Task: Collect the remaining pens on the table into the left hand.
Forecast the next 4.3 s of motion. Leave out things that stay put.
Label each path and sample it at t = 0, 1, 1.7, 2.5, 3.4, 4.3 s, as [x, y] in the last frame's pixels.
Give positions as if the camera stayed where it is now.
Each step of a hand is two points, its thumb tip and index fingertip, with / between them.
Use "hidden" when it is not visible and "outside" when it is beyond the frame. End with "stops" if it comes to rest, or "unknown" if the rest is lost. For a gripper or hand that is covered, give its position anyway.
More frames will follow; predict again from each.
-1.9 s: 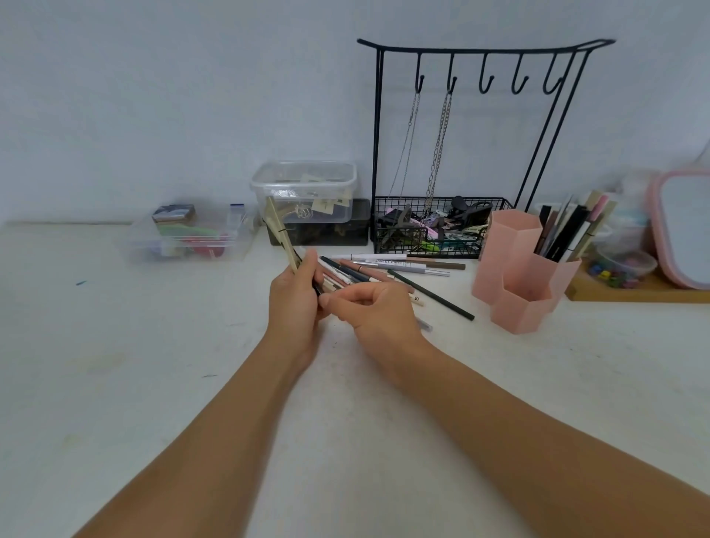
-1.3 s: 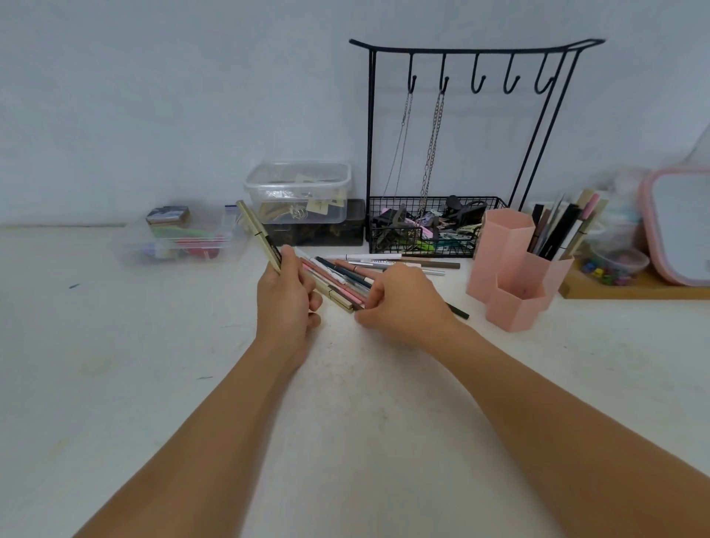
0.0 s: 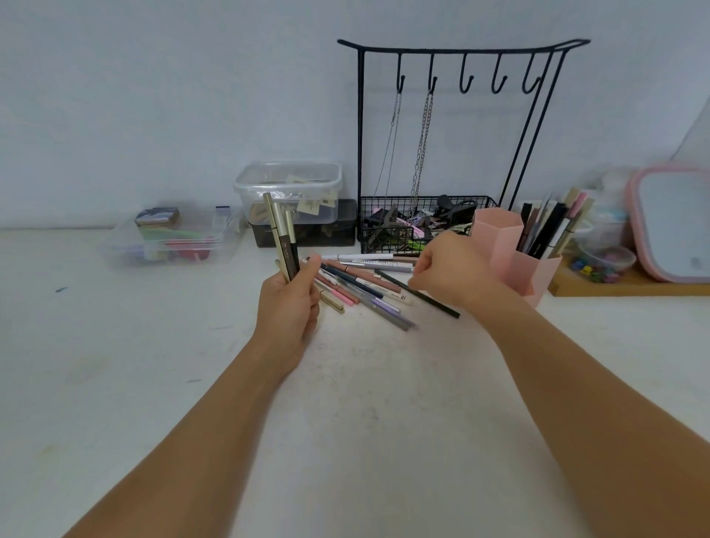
bunch of assorted pens: [286, 244] [300, 244] [299, 246] [283, 252] [300, 251] [281, 253]
dark green pen: [418, 294] [342, 267] [299, 245] [278, 252] hidden [271, 254]
gray pen: [379, 308] [379, 308] [377, 306] [374, 304] [292, 267] hidden
lilac pen: [372, 298] [372, 298] [372, 298] [372, 298] hidden [366, 279]
left hand: [315, 256]/[311, 283] [335, 254]/[332, 279] [320, 258]/[324, 282] [317, 259]/[312, 284] [325, 258]/[338, 281] [317, 248]/[311, 279]
right hand: [416, 283]/[420, 284] [346, 274]/[344, 282] [338, 292]/[332, 288] [386, 312]/[404, 305] [321, 309]/[328, 293] [377, 292]/[387, 302]

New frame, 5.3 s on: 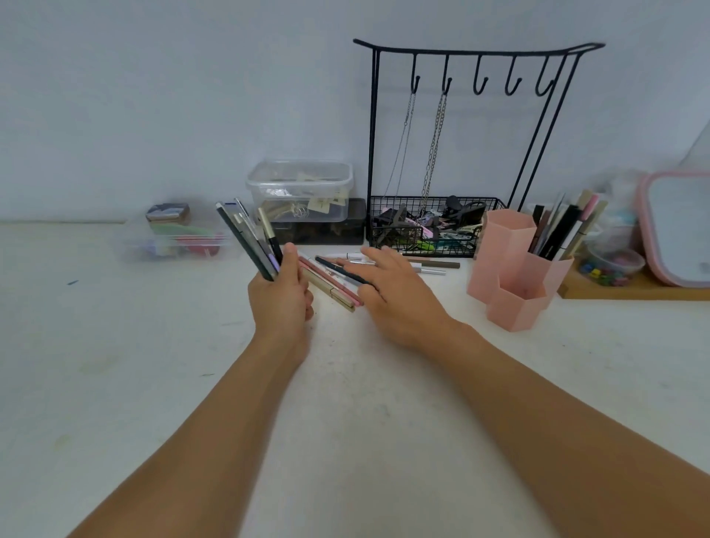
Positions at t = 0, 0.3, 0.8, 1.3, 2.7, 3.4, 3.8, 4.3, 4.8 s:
bunch of assorted pens: [262, 253] [268, 249] [277, 249] [278, 250] [283, 249] [298, 249] [303, 248] [291, 248] [296, 249]
dark green pen: [247, 245] [254, 245] [264, 244] [266, 244] [271, 243] [286, 244] [291, 242] [279, 242] [285, 244]
lilac pen: [266, 253] [274, 251] [283, 253] [286, 255] [292, 254] [306, 258] hidden hidden hidden
slim white pen: hidden hidden [344, 284] [344, 284] [290, 237] [308, 237] [314, 238] hidden hidden
slim silver pen: hidden hidden hidden hidden [382, 304] [344, 239] [319, 257] [296, 231] [300, 231]
white pen with gray cap: hidden hidden hidden hidden [370, 282] hidden hidden [380, 288] [362, 251]
left hand: [294, 245]/[298, 274] [299, 246]/[298, 274] [307, 249]/[307, 277] [309, 249]/[306, 276] [320, 251]/[310, 278] [337, 242]/[343, 272] [340, 258]/[348, 274] [327, 251]/[316, 281] [333, 248]/[333, 277]
right hand: [364, 282]/[347, 260] [346, 282]/[329, 269] [357, 290]/[343, 281] [373, 299]/[368, 304] [390, 305]/[395, 302] [354, 272]/[355, 279] [331, 299]/[331, 300] [405, 301]/[409, 295] [383, 276]/[384, 278]

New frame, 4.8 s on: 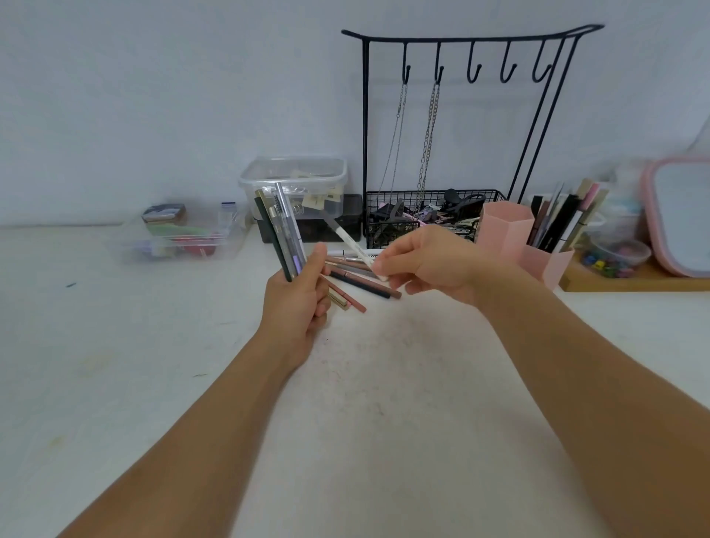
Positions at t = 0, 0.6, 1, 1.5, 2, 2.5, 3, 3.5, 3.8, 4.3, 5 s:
bunch of assorted pens: [287, 246] [294, 246] [283, 246] [278, 246] [280, 245] [285, 247] [267, 248] [269, 249] [279, 248] stops
white pen with gray cap: [355, 247] [306, 247] [288, 237] [282, 237] hidden hidden hidden hidden hidden hidden hidden
rose-brown pen: [369, 284] [369, 284] [369, 284] [364, 281] [306, 239] [297, 248] [273, 245] [270, 243] [281, 244] stops
slim silver pen: hidden hidden [362, 267] [362, 267] [363, 269] [364, 270] [365, 272] [293, 223] [292, 241] hidden hidden
silver-blue pen: [409, 265] [409, 265] [409, 265] [409, 265] [409, 265] [409, 265] [409, 265] [409, 265] [409, 265] [393, 267] [290, 218]
left hand: [325, 245]/[325, 275] [334, 262]/[341, 273] [320, 250]/[319, 274] [318, 246]/[307, 280] [320, 237]/[331, 262] [325, 258]/[334, 274] [310, 251]/[301, 274] [312, 235]/[321, 261] [326, 253]/[318, 278] [323, 248]/[322, 278] [328, 242]/[316, 277]
right hand: [377, 272]/[378, 274] [325, 296]/[332, 286] [384, 279]/[389, 277] [380, 296]/[389, 295] [326, 284]/[324, 283] [348, 271]/[344, 272] [401, 279]/[397, 289] [323, 288]/[321, 295] [322, 292]/[323, 296] [441, 271]/[434, 275] [323, 275]/[321, 278]

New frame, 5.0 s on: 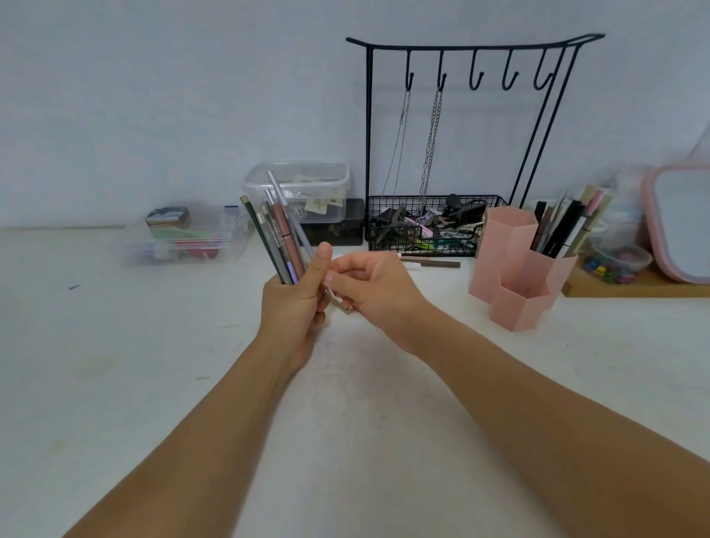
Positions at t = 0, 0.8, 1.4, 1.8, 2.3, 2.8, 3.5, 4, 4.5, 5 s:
bunch of assorted pens: [283, 250] [282, 249] [281, 250] [277, 250] [289, 251] [269, 250] [273, 251] [281, 248] [381, 270] [525, 294]
rose-brown pen: [290, 244] [288, 249] [287, 250] [283, 247] [289, 251] [270, 251] [275, 252] [282, 250] hidden hidden
silver-blue pen: [294, 222] [291, 236] [294, 237] [289, 234] hidden hidden hidden hidden hidden hidden
white marker with black lettering: [378, 264] [378, 264] [382, 263] [313, 238] [298, 255] [278, 258] [284, 259] hidden hidden hidden
white pen with dark band: [366, 259] [366, 259] [366, 259] [366, 259] [366, 259] [366, 259] [370, 267] [282, 243] hidden hidden
left hand: [331, 246]/[319, 280] [320, 257]/[315, 275] [318, 249]/[315, 273] [323, 241]/[318, 272] [334, 262]/[330, 277] [309, 258]/[304, 272] [315, 255]/[309, 274] [334, 258]/[316, 275] [396, 309]/[399, 280] [439, 319]/[425, 308]
right hand: [326, 278]/[323, 281] [406, 272]/[407, 262] [404, 267]/[402, 271] [335, 264]/[327, 267] [320, 301]/[322, 291] [408, 273]/[404, 259] [403, 265]/[401, 275] [320, 289]/[318, 292] [346, 278]/[354, 277] [505, 285]/[508, 274]

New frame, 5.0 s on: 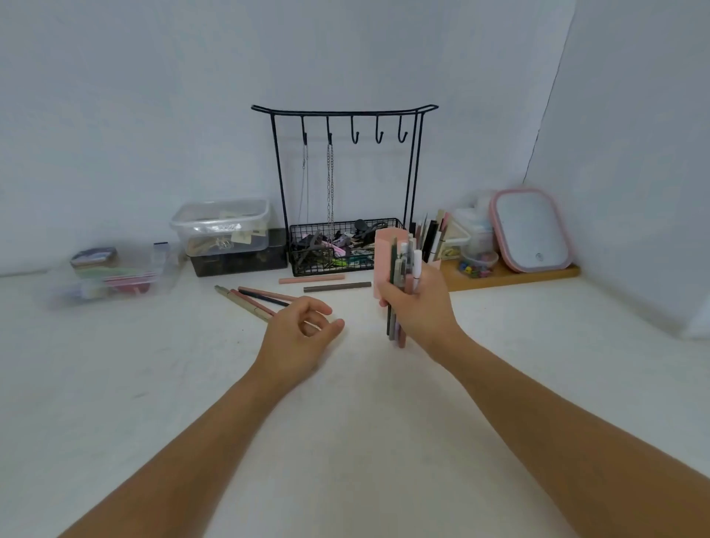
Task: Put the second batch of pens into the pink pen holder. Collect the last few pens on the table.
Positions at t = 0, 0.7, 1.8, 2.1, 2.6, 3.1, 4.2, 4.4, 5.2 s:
bunch of assorted pens: [402, 291] [431, 177] [387, 228] stops
pale pink pen: [312, 278] [312, 278] [312, 278] [312, 278] [312, 278] [306, 285] [203, 277] [199, 275] [219, 268]
dark brown pen: [337, 286] [337, 286] [337, 286] [337, 286] [337, 286] [337, 286] [337, 286] [337, 286] [223, 280]
left hand: [342, 318]/[331, 311] [369, 296]/[368, 272] [345, 287]/[349, 281] [339, 288]/[341, 279] [242, 293]/[243, 287] [238, 292]/[241, 289] [214, 273]/[238, 285] [215, 272]/[225, 288] [239, 267]/[253, 283]
right hand: [383, 285]/[386, 277] [413, 176]/[412, 177] [373, 234]/[381, 224] [363, 207]/[387, 168] [337, 285]/[326, 279] [317, 291]/[317, 287] [254, 292]/[261, 295] [306, 283]/[324, 285] [238, 292]/[242, 297]

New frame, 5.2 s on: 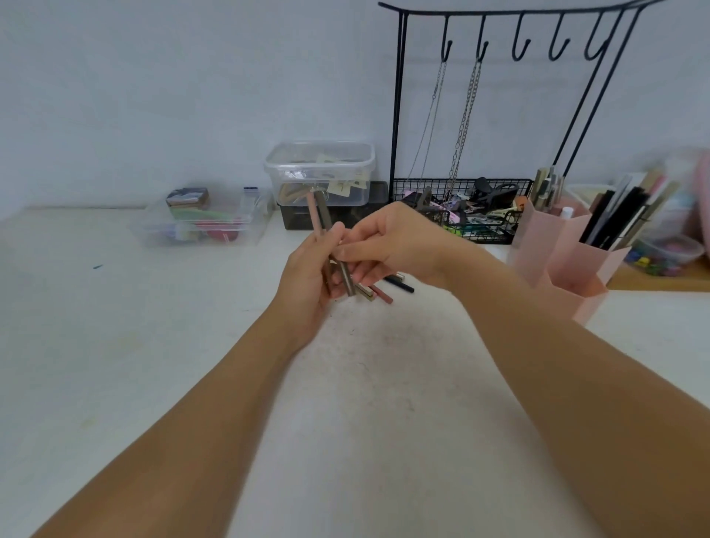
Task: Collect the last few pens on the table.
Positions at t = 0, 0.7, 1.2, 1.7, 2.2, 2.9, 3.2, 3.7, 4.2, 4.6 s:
pale pink pen: [317, 224] [302, 224] [299, 226] [293, 225] [299, 220] [286, 219] [278, 218] [295, 225] [282, 225] [278, 225]
dark brown pen: [335, 243] [294, 227] [293, 230] [283, 226] [298, 224] [285, 225] [283, 232] [292, 230] [281, 229] [277, 230]
peach pencil with silver end: [371, 262] [371, 262] [367, 258] [304, 237] [303, 223] [286, 214] [279, 213] [300, 219] hidden hidden
dark navy pencil: [397, 283] [397, 283] [397, 283] hidden hidden [373, 271] [381, 273] [328, 225] [288, 221] [283, 222]
left hand: [344, 226]/[355, 246] [320, 232]/[311, 263] [317, 235]/[314, 259] [324, 221]/[325, 240] [317, 233]/[326, 253] [311, 226]/[308, 260] [301, 216]/[318, 247] [335, 219]/[330, 253] [312, 226]/[313, 255] [308, 231]/[304, 258]
right hand: [339, 257]/[342, 263] [385, 264]/[393, 265] [387, 268]/[398, 278] [320, 263]/[324, 276] [327, 282]/[325, 287] [387, 280]/[405, 281] [392, 280]/[412, 288] [337, 258]/[346, 267] [348, 259]/[353, 259] [356, 291]/[368, 293]

